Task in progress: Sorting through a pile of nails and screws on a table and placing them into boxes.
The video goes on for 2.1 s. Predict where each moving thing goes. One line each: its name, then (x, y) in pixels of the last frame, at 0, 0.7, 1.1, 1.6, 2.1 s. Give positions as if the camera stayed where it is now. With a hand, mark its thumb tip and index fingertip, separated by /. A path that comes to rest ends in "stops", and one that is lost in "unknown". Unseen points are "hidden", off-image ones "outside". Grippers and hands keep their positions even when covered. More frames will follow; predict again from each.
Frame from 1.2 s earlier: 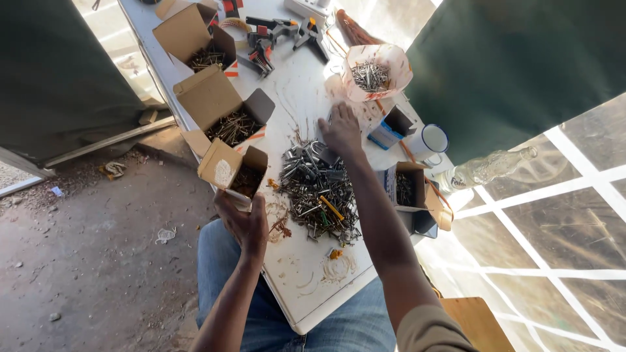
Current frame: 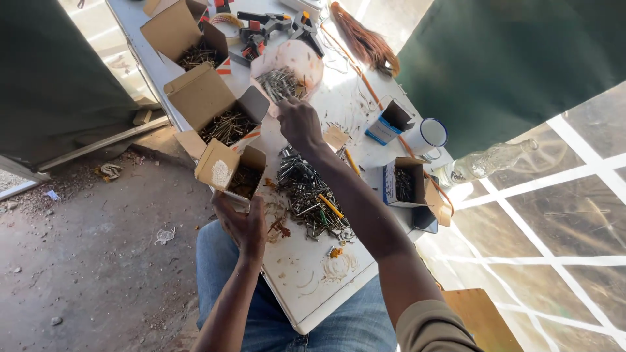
right hand: (281, 119)/(283, 114) (335, 93)/(353, 90) (332, 98)/(350, 92) (336, 103)/(342, 104) (331, 120)/(313, 123)

